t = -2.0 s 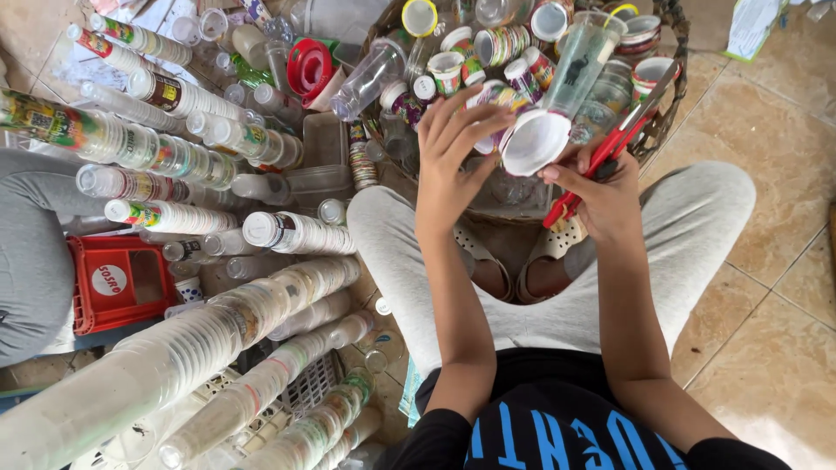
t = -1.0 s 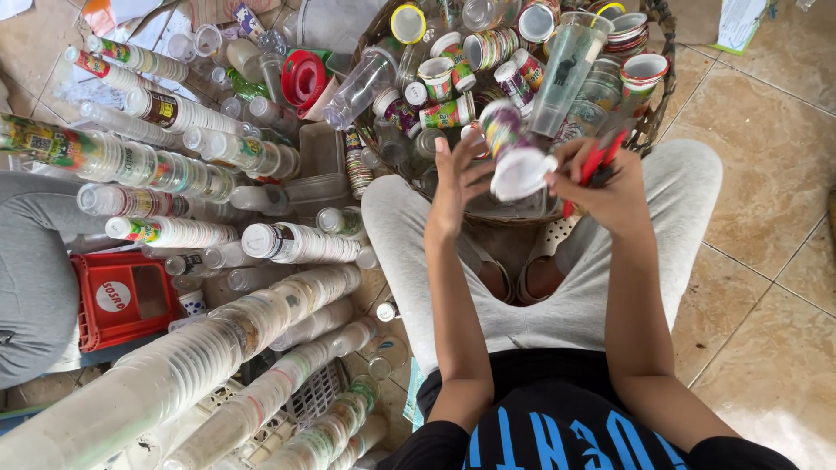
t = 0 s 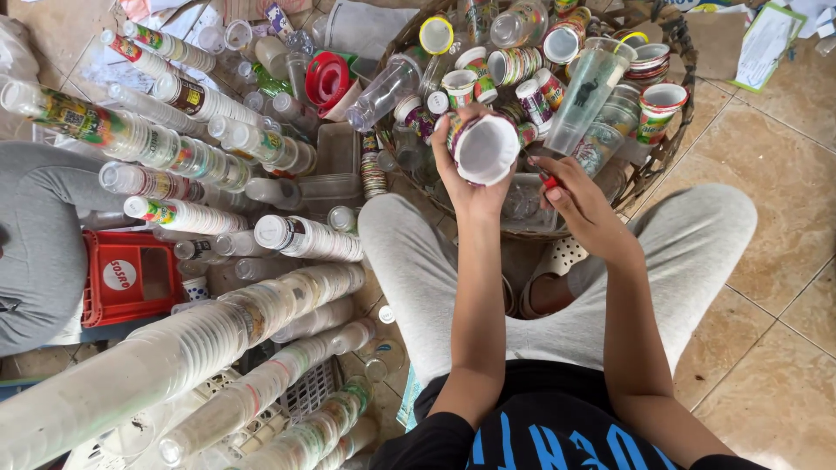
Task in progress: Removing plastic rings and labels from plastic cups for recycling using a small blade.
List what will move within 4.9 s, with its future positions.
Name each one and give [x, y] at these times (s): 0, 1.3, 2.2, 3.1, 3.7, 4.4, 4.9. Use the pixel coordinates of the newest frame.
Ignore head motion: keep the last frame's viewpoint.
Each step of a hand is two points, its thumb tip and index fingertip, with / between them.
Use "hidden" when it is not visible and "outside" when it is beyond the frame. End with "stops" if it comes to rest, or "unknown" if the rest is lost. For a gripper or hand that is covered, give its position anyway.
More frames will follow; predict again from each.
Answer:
purple-labelled white plastic cup: [482, 146] [478, 188] [450, 183] [464, 162] [439, 191] [458, 191] [475, 192]
red-handled knife: [549, 180] [573, 181] [518, 202] [529, 204] [520, 218] [528, 217] [539, 205]
left hand: [443, 125]/[454, 114] [447, 179]/[447, 166] [413, 174]/[418, 176] [430, 157]/[447, 148] [389, 174]/[410, 165] [420, 174]/[424, 158] [437, 175]/[441, 160]
right hand: [555, 188]/[536, 159] [557, 196]/[546, 176] [504, 208]/[494, 191] [518, 207]/[508, 191] [511, 216]/[487, 196] [515, 220]/[500, 215] [526, 208]/[506, 202]

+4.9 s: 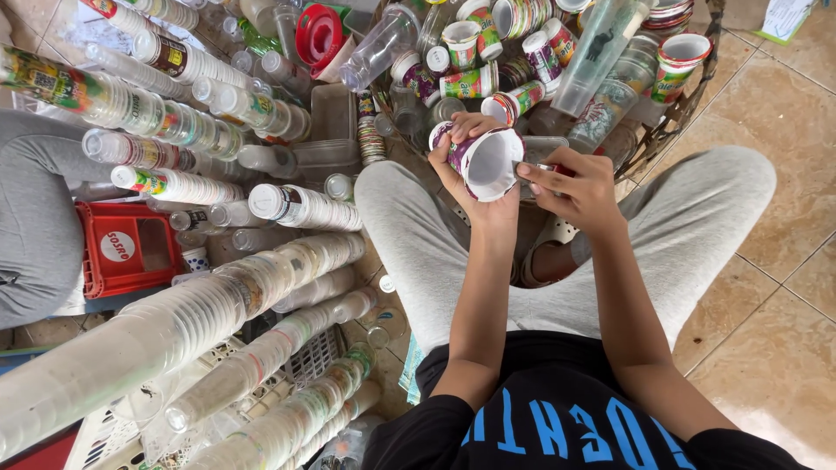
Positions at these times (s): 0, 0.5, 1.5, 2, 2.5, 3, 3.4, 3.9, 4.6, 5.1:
purple-labelled white plastic cup: [483, 159] [491, 153] [444, 154] [462, 133] [526, 140] [513, 132] [507, 145] [537, 156] [542, 163] [538, 165]
red-handled knife: [551, 172] [554, 162] [547, 157] [559, 150] [570, 180] [571, 174] [571, 179] [587, 187] [599, 193] [589, 189]
left hand: [442, 140]/[446, 124] [454, 130]/[460, 122] [416, 136]/[422, 136] [423, 123]/[447, 111] [482, 108]/[520, 110] [499, 113]/[534, 114] [494, 115]/[523, 129] [520, 124]/[549, 112] [529, 107]/[577, 106] [530, 114]/[575, 128]
right hand: [537, 175]/[516, 170] [537, 168]/[518, 156] [537, 152]/[537, 150] [552, 150]/[551, 108] [548, 182]/[546, 158] [551, 177]/[544, 165] [546, 186]/[540, 180] [557, 198]/[560, 190] [580, 203]/[576, 198] [566, 208]/[563, 199]

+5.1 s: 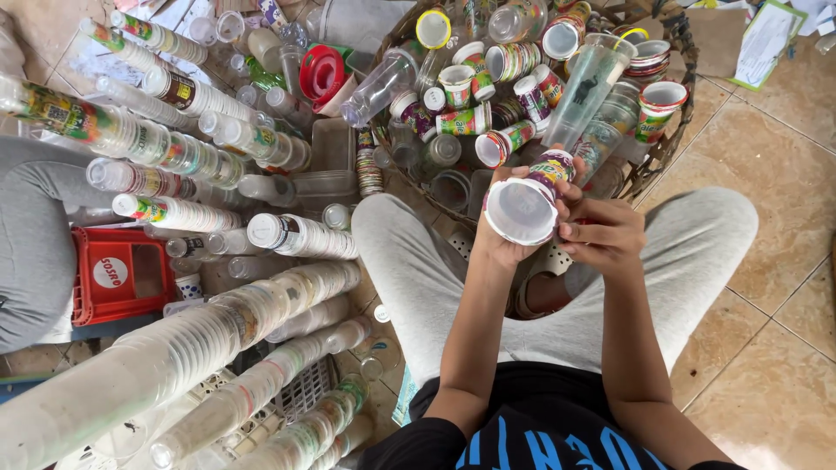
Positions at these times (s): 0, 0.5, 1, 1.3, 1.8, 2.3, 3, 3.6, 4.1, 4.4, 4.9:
purple-labelled white plastic cup: [529, 201] [527, 200] [534, 199] [472, 180] [460, 187] [461, 170] [508, 152] [554, 178] [549, 177] [536, 171] [542, 177]
red-handled knife: [579, 225] [576, 223] [587, 220] [578, 197] [540, 194] [545, 183] [596, 196] [586, 223] [600, 227] [607, 213] [632, 208]
left hand: [521, 153]/[564, 167] [523, 162]/[555, 173] [528, 160]/[562, 160] [455, 152]/[472, 140] [443, 153]/[453, 146] [429, 165]/[439, 158] [459, 143]/[503, 128] [532, 156]/[555, 128] [566, 212]/[561, 170] [557, 196]/[547, 154] [546, 177]/[545, 143]
right hand: [557, 242]/[554, 233] [555, 237]/[552, 227] [574, 226]/[564, 213] [573, 170]/[562, 148] [529, 190]/[530, 192] [534, 180]/[536, 182] [599, 170]/[596, 130] [591, 192]/[569, 169] [610, 198]/[594, 147] [637, 198]/[587, 180] [697, 175]/[630, 185]

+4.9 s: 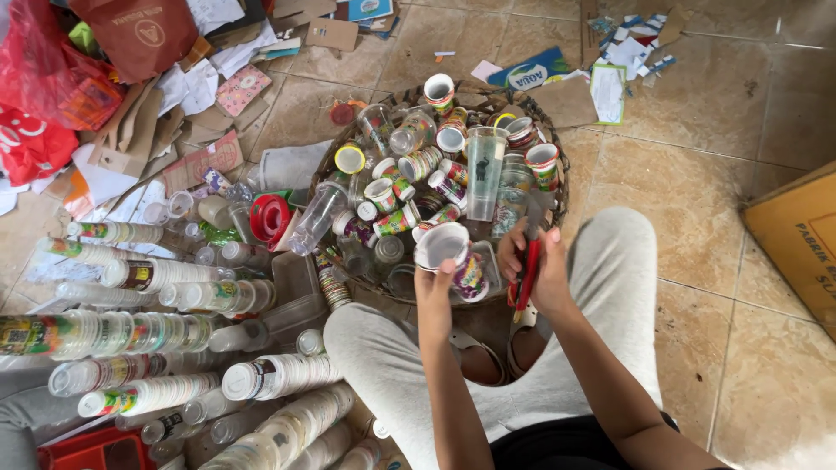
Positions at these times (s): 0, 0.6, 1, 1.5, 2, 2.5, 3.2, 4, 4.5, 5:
purple-labelled white plastic cup: [453, 261] [469, 288] [474, 287] [469, 280] [468, 278] [457, 274] [425, 268] [446, 283] [433, 279] [432, 279]
red-handled knife: [529, 264] [527, 279] [515, 273] [509, 286] [516, 289] [499, 278] [487, 275] [512, 281] [505, 281] [503, 280]
left hand: [453, 261]/[448, 233] [422, 250]/[481, 253] [423, 255]/[469, 251] [467, 274]/[457, 253] [480, 285]/[457, 260] [457, 274]/[447, 259] [463, 285]/[405, 258] [486, 307]/[423, 266] [471, 300]/[419, 266] [468, 300]/[419, 266]
right hand: [560, 225]/[521, 246] [545, 238]/[524, 266] [491, 271]/[498, 271] [480, 290]/[497, 285] [495, 297]/[502, 287] [477, 283]/[482, 273] [462, 275]/[482, 280] [483, 287]/[509, 286] [475, 287]/[506, 288] [473, 286]/[496, 282]

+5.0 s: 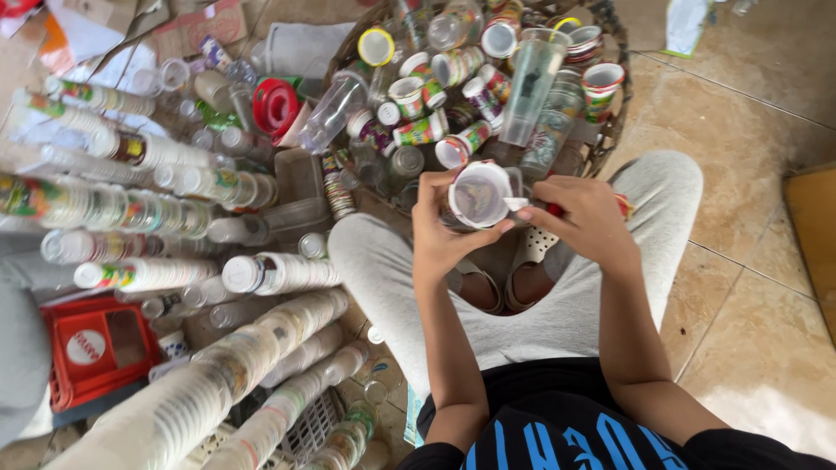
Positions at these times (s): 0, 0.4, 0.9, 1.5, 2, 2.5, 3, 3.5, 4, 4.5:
purple-labelled white plastic cup: [478, 197] [512, 193] [556, 208] [590, 245] [529, 191] [485, 184] [452, 199] [469, 213] [500, 219] [477, 143]
red-handled knife: [558, 208] [593, 220] [659, 262] [683, 308] [613, 218] [570, 196] [584, 194] [597, 214] [599, 216] [572, 140]
left hand: [515, 225]/[464, 180] [539, 226]/[499, 172] [585, 248]/[550, 175] [603, 289]/[579, 220] [567, 225]/[522, 169] [527, 206]/[468, 168] [486, 222]/[434, 179] [503, 241]/[450, 194] [535, 243]/[474, 203] [506, 165]/[457, 125]
right hand: [522, 210]/[546, 209] [555, 220]/[565, 195] [609, 258]/[613, 224] [629, 297]/[634, 277] [579, 221]/[570, 212] [530, 198]/[525, 183] [559, 211]/[559, 177] [560, 226]/[550, 175] [563, 229]/[547, 186] [544, 161]/[521, 126]

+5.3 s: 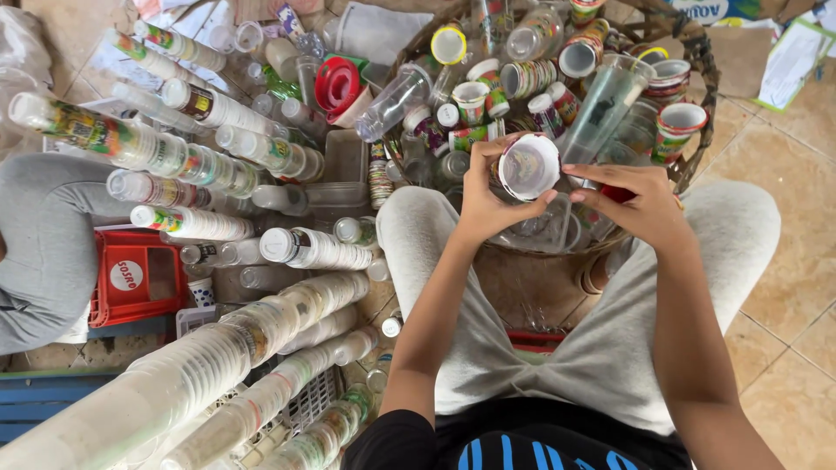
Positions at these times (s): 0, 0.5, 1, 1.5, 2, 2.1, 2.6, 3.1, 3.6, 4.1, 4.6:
purple-labelled white plastic cup: [525, 168] [529, 166] [527, 162] [521, 155] [522, 164] [512, 161] [481, 152] [481, 159] [481, 167] [472, 164] [474, 157]
red-handled knife: [613, 193] [627, 189] [633, 194] [616, 196] [629, 186] [662, 165] [581, 229] [568, 225] [546, 173] [547, 184] [573, 195]
left hand: [553, 195]/[509, 156] [557, 189]/[513, 151] [555, 186]/[513, 147] [553, 175]/[505, 145] [551, 186]/[513, 145] [539, 186]/[497, 143] [515, 175]/[461, 143] [513, 182]/[468, 144] [506, 192]/[470, 146] [498, 184]/[455, 141] [497, 180]/[461, 141]
right hand: [574, 196]/[570, 174] [580, 187]/[573, 168] [577, 184]/[565, 165] [566, 171]/[557, 151] [599, 140]/[596, 134] [651, 128]/[644, 110] [529, 231]/[537, 212] [534, 224]/[545, 222] [519, 176]/[537, 184] [544, 171]/[542, 193] [574, 164]/[563, 182]

